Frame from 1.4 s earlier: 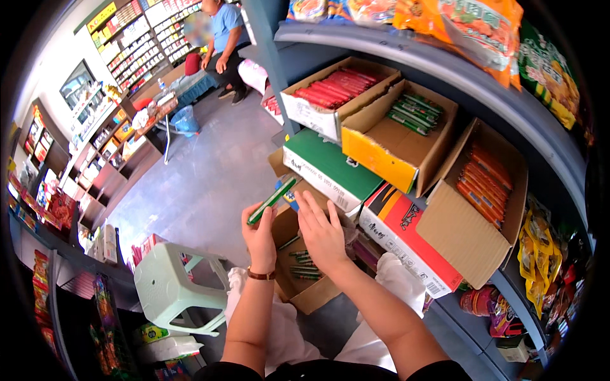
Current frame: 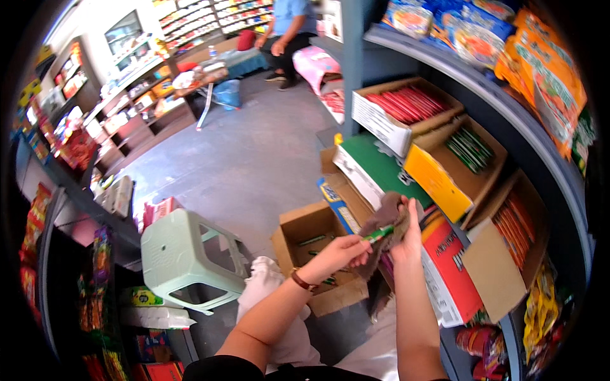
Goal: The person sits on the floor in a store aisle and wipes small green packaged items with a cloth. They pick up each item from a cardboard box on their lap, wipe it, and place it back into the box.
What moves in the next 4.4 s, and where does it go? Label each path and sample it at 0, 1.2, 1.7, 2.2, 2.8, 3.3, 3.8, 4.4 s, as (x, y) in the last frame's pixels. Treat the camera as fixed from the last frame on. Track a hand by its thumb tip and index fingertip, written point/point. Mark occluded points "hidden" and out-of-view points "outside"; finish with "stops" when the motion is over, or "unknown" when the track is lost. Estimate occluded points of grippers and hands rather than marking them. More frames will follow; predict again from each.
brown cloth: (386, 221) (343, 243) (375, 237) (378, 233) hidden hidden (363, 247) (363, 213)
green sausage stick: (377, 234) (368, 218) (330, 218) hidden hidden hidden hidden hidden
left hand: (366, 242)/(370, 253) (356, 230)/(352, 238) (329, 218)/(323, 226) (357, 279)/(357, 248) (502, 215)/(510, 199) (463, 150)/(465, 148) (469, 149)/(473, 142) (360, 220)/(359, 219)
right hand: (411, 201)/(402, 199) (374, 210)/(363, 210) (394, 205)/(386, 205) (393, 203)/(384, 203) (391, 205)/(382, 203) (361, 236)/(362, 230) (374, 210)/(376, 209) (379, 214)/(382, 199)

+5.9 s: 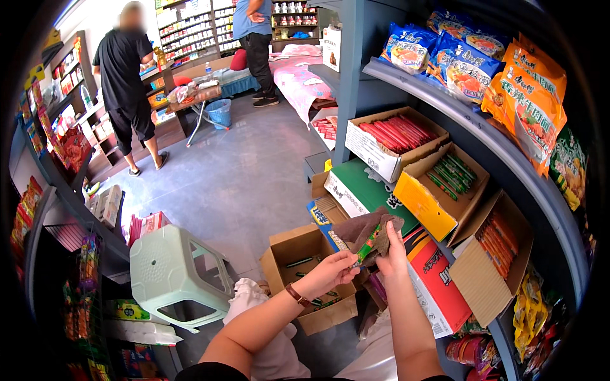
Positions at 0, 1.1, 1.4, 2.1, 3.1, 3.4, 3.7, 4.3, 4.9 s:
brown cloth: (362, 233) (359, 238) (349, 247) (352, 255) (358, 232) (365, 231) (356, 245) (333, 278) (333, 273)
green sausage stick: (368, 244) (360, 235) (355, 224) hidden hidden hidden hidden hidden hidden
green sausage stick: hidden hidden hidden hidden hidden hidden hidden (329, 258) (338, 274)
left hand: (354, 257)/(355, 261) (351, 255)/(344, 253) (349, 245)/(346, 250) (330, 258)/(322, 258) (437, 185)/(439, 182) (453, 195)/(446, 190) (450, 180)/(451, 179) (321, 278)/(317, 267) (329, 291)/(333, 289)
right hand: (389, 224)/(387, 216) (371, 233)/(370, 225) (358, 241)/(356, 232) (361, 237)/(359, 231) (381, 222)/(369, 216) (385, 223)/(373, 215) (387, 226)/(379, 219) (346, 273)/(332, 258) (355, 263)/(357, 247)

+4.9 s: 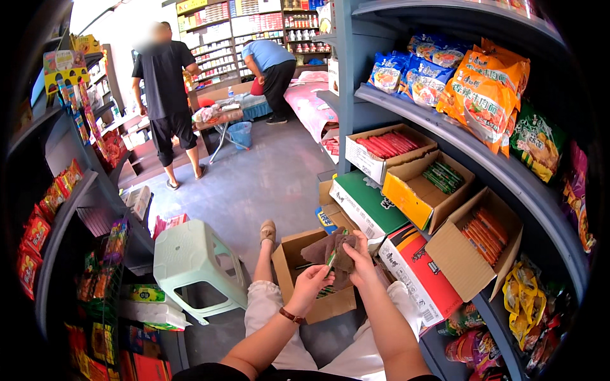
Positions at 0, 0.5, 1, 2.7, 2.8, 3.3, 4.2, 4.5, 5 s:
brown cloth: (329, 253) (336, 256) (337, 252) (368, 235) (367, 221) (378, 233) (375, 246) (374, 250) (379, 218)
green sausage stick: (334, 254) (336, 248) (335, 267) hidden hidden hidden hidden hidden hidden
left hand: (325, 268)/(330, 268) (326, 262)/(324, 258) (335, 272)/(336, 270) (363, 209)/(365, 206) (362, 201)/(362, 198) (437, 180)/(439, 175) (442, 176)/(443, 170) (433, 190)/(433, 190) (495, 261)/(501, 268)
right hand: (347, 244)/(350, 233) (339, 246)/(332, 245) (351, 239)/(343, 241) (391, 227)/(383, 221) (398, 227)/(395, 222) (396, 223)/(386, 221) (391, 228)/(384, 225) stops

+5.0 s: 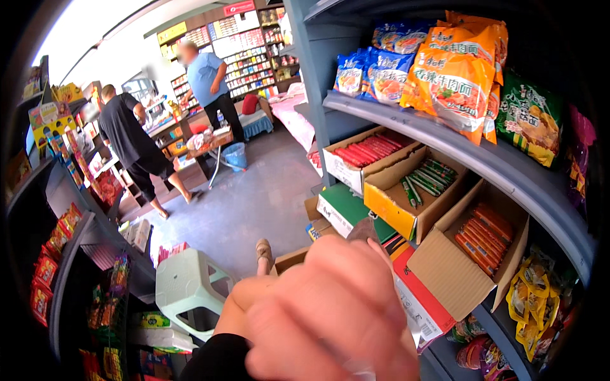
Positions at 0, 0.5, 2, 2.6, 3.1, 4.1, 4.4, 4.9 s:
brown cloth: (362, 231) (361, 249) (355, 237) (353, 237) (356, 251) (298, 274) (323, 268) (303, 275)
green sausage stick: (408, 192) (408, 192) hidden hidden (398, 185) (307, 266) (322, 290) (308, 262)
left hand: (376, 358)/(398, 364) outside (420, 195)/(418, 193) (410, 173)/(408, 170) (383, 185)/(380, 180) (304, 296)/(300, 291) (315, 296)/(321, 299) (309, 294)/(312, 292)
right hand: (372, 238)/(370, 236) (375, 239)/(372, 237) (372, 244)/(366, 239) (375, 241)/(369, 236) (377, 237)/(368, 232) (313, 280)/(311, 270) (335, 262)/(331, 257) (313, 278)/(312, 271)

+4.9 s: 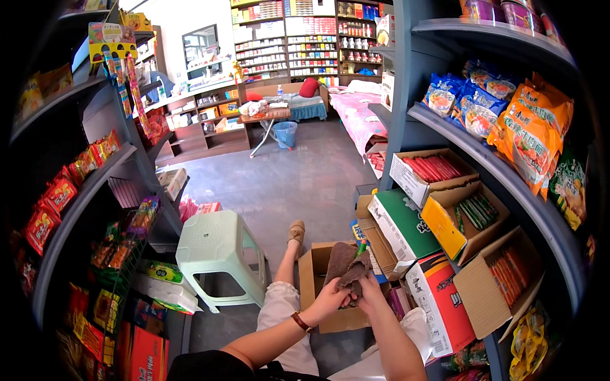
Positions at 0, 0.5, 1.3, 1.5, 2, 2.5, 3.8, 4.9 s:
brown cloth: (347, 267) (366, 265) (379, 267) (378, 266) (382, 257) (389, 248) (395, 255) hidden
green sausage stick: (357, 255) (362, 288) (358, 266) (343, 272) hidden hidden hidden hidden
left hand: (352, 286)/(353, 286) (360, 295)/(361, 297) (344, 282)/(347, 286) (335, 282)/(337, 288) (363, 264)/(368, 251) (383, 280)/(395, 260) (392, 250)/(397, 237) (455, 219)/(452, 218)
right hand: (357, 272)/(356, 266) (378, 261)/(376, 256) (391, 255)/(390, 250) (388, 258)/(390, 250) (398, 255)/(395, 248) (398, 256)/(395, 245) (404, 258)/(414, 237) (403, 251)/(400, 244)

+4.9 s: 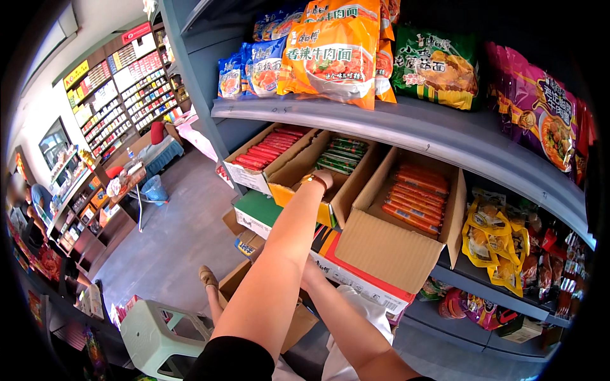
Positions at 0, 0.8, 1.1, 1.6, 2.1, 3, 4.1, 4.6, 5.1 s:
brown cloth: hidden (281, 264) (271, 304) (269, 333) (269, 334) (258, 352) (284, 351) (334, 335) (307, 290)
green sausage stick: hidden (282, 220) (276, 293) (283, 309) (270, 350) (276, 323) (300, 322) (268, 318) hidden
left hand: (332, 179)/(330, 179) (259, 241)/(261, 235) (265, 324)/(261, 316) (271, 355)/(267, 349) (264, 368)/(265, 369) (258, 374)/(263, 377) (287, 369)/(284, 368) (246, 337)/(252, 341) (299, 322)/(296, 317)
right hand: (287, 248)/(284, 240) (300, 252)/(289, 244) (291, 302)/(281, 295) (280, 328)/(278, 315) (286, 328)/(284, 317) (270, 348)/(277, 344) (297, 350)/(300, 334) (350, 322)/(352, 305) (315, 282)/(322, 270)

